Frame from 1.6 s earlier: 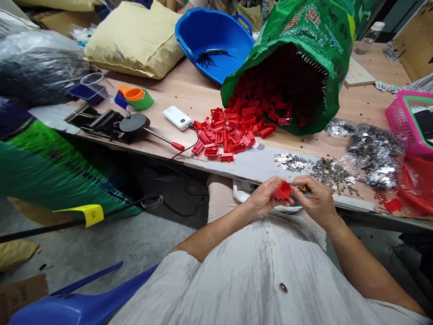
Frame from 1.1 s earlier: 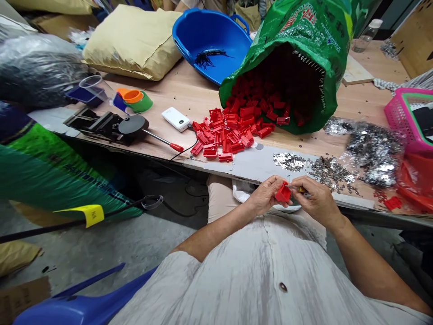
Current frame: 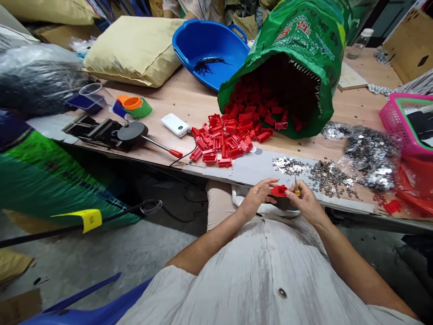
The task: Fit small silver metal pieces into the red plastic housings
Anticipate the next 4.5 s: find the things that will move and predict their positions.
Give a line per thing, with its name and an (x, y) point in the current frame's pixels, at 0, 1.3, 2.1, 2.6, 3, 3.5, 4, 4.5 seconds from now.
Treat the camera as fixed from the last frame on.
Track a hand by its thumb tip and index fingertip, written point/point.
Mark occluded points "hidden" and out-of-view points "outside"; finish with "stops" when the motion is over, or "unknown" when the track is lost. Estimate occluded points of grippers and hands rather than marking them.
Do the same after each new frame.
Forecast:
red plastic housing: (278, 190) (259, 177) (258, 173) (267, 185) (264, 190) (255, 184) (252, 182) (257, 183)
small yellow-handled screwdriver: (297, 190) (275, 184) (280, 176) (281, 181) hidden hidden hidden (278, 174)
left hand: (275, 190)/(280, 184) (266, 185)/(269, 173) (266, 176)/(261, 170) (264, 173)/(268, 178) (262, 183)/(259, 191) (255, 183)/(252, 178) (254, 182)/(251, 171) (267, 188)/(258, 178)
right hand: (287, 191)/(291, 193) (271, 186)/(266, 183) (276, 180)/(272, 177) (272, 191)/(271, 180) (266, 195)/(267, 188) (280, 165)/(276, 164) (275, 164)/(275, 165) (268, 177)/(265, 176)

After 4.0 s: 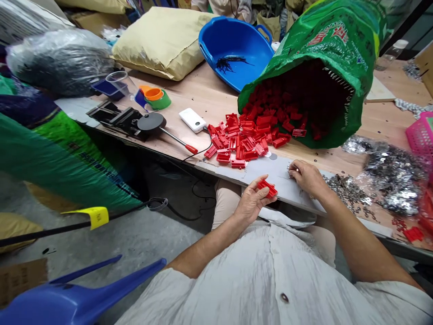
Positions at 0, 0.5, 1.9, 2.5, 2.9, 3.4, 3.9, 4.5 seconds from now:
red plastic housing: (267, 188) (273, 190) (282, 193) (285, 194) (283, 192) (276, 182) stops
small yellow-handled screwdriver: hidden (295, 183) (301, 201) (302, 205) (301, 197) (292, 192) (291, 193) (294, 194)
left hand: (271, 189)/(267, 177) (284, 197)/(274, 185) (288, 195)/(285, 180) (288, 198)/(286, 182) (289, 200)/(283, 184) (282, 191)/(285, 180) (282, 192)/(285, 182) (284, 191)/(280, 183)
right hand: (291, 172)/(290, 173) (285, 185)/(281, 183) (295, 202)/(289, 199) (295, 207)/(290, 200) (298, 198)/(290, 190) (289, 192)/(283, 189) (287, 191)/(282, 190) (293, 197)/(287, 188)

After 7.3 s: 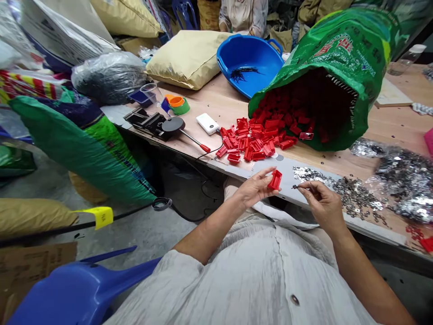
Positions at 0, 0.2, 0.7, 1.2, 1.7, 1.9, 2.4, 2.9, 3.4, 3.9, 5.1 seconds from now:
red plastic housing: (275, 180) (282, 188) (283, 194) (285, 197) (285, 197) (286, 198) (288, 200) (289, 208) (289, 195) (288, 201) (275, 182)
small yellow-handled screwdriver: (311, 190) (308, 188) (304, 195) (304, 196) (306, 195) (306, 194) (307, 196) (304, 199) (311, 196) (307, 199) (303, 169)
left hand: (274, 177)/(276, 168) (280, 185)/(284, 181) (282, 187)/(283, 190) (286, 189)/(286, 192) (285, 190)/(285, 191) (286, 191)/(286, 191) (288, 193)/(288, 191) (294, 198)/(290, 198) (295, 202)/(296, 190) (293, 209)/(292, 197) (277, 187)/(277, 173)
right hand: (301, 189)/(300, 188) (298, 186)/(296, 185) (296, 193)/(290, 192) (296, 194)/(290, 196) (300, 195)/(291, 193) (298, 194)/(295, 193) (297, 196)/(295, 196) (293, 200)/(298, 201) (297, 193)/(303, 193) (294, 202)/(293, 193) (293, 173)/(295, 173)

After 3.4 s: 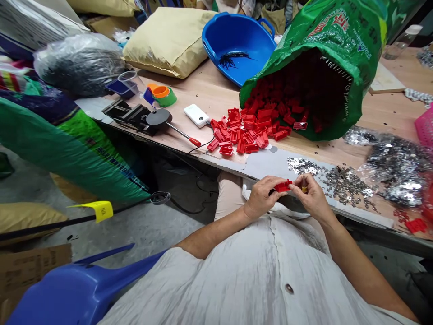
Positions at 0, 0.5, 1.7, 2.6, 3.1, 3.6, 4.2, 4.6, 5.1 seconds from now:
red plastic housing: (283, 187) (282, 193) (268, 174) (275, 177) (276, 179) (271, 175) (271, 175) (270, 177) (274, 183)
small yellow-handled screwdriver: (304, 187) (300, 191) (296, 161) (298, 180) (293, 182) (289, 183) (287, 184) stops
left hand: (289, 194)/(289, 182) (286, 201)/(285, 190) (271, 180)/(270, 166) (274, 179)/(275, 165) (282, 187)/(280, 173) (275, 182)/(280, 172) (273, 182)/(280, 173) (275, 184)/(279, 175) (273, 176)/(268, 182)
right hand: (290, 185)/(296, 184) (288, 194)/(287, 185) (287, 164)/(288, 164) (284, 180)/(288, 179) (280, 182)/(284, 179) (284, 184)/(281, 180) (282, 184)/(278, 183) (282, 184)/(278, 181) (282, 190)/(275, 177)

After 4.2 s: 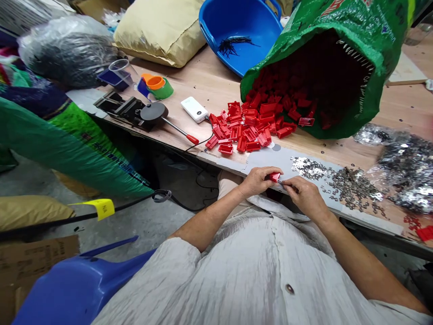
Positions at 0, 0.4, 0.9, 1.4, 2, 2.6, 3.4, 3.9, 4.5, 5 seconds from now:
red plastic housing: (274, 177) (273, 179) (277, 187) (279, 191) (276, 190) (272, 195) hidden hidden hidden hidden
red plastic housing: (225, 148) (225, 148) (225, 148) (225, 148) (225, 148) (225, 148) (227, 149) (255, 168) (273, 185) (274, 187)
small silver metal piece: hidden hidden hidden hidden hidden hidden (317, 189) (299, 186) (281, 181) hidden
left hand: (276, 184)/(284, 175) (278, 186)/(282, 177) (276, 181)/(271, 186) (277, 181)/(279, 186) (278, 189)/(270, 191) (281, 201)/(275, 196) (227, 155)/(225, 145) (260, 173)/(255, 160) (281, 188)/(278, 182) (281, 191)/(279, 184)
right hand: (285, 186)/(281, 185) (285, 186)/(281, 183) (286, 195)/(279, 180) (291, 192)/(281, 186) (286, 194)/(287, 200) (326, 188)/(325, 186) (319, 189)/(320, 185) (304, 186)/(302, 184) (284, 185)/(281, 184) (287, 188)/(280, 186)

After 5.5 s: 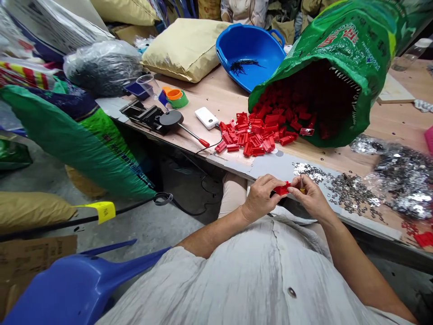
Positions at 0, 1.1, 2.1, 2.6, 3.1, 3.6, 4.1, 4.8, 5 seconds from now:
red plastic housing: (282, 189) (286, 194) (280, 189) (282, 186) (283, 185) (284, 185) (284, 187) (280, 178) (280, 179)
small yellow-handled screwdriver: (302, 188) hidden hidden (312, 183) (302, 189) (301, 195) (304, 190) (295, 188) (294, 188)
left hand: (287, 193)/(286, 186) (289, 203)/(284, 191) (284, 197)/(280, 185) (284, 189)/(283, 176) (285, 188)/(284, 175) (286, 188)/(287, 175) (287, 193)/(287, 179) (282, 186)/(288, 177) (282, 186)/(288, 177)
right hand: (288, 187)/(293, 187) (303, 192)/(302, 190) (310, 176)/(310, 176) (304, 182)/(297, 180) (297, 189)/(291, 187) (293, 195)/(288, 195) (296, 194)/(293, 185) (290, 188)/(285, 186) (290, 189)/(285, 187)

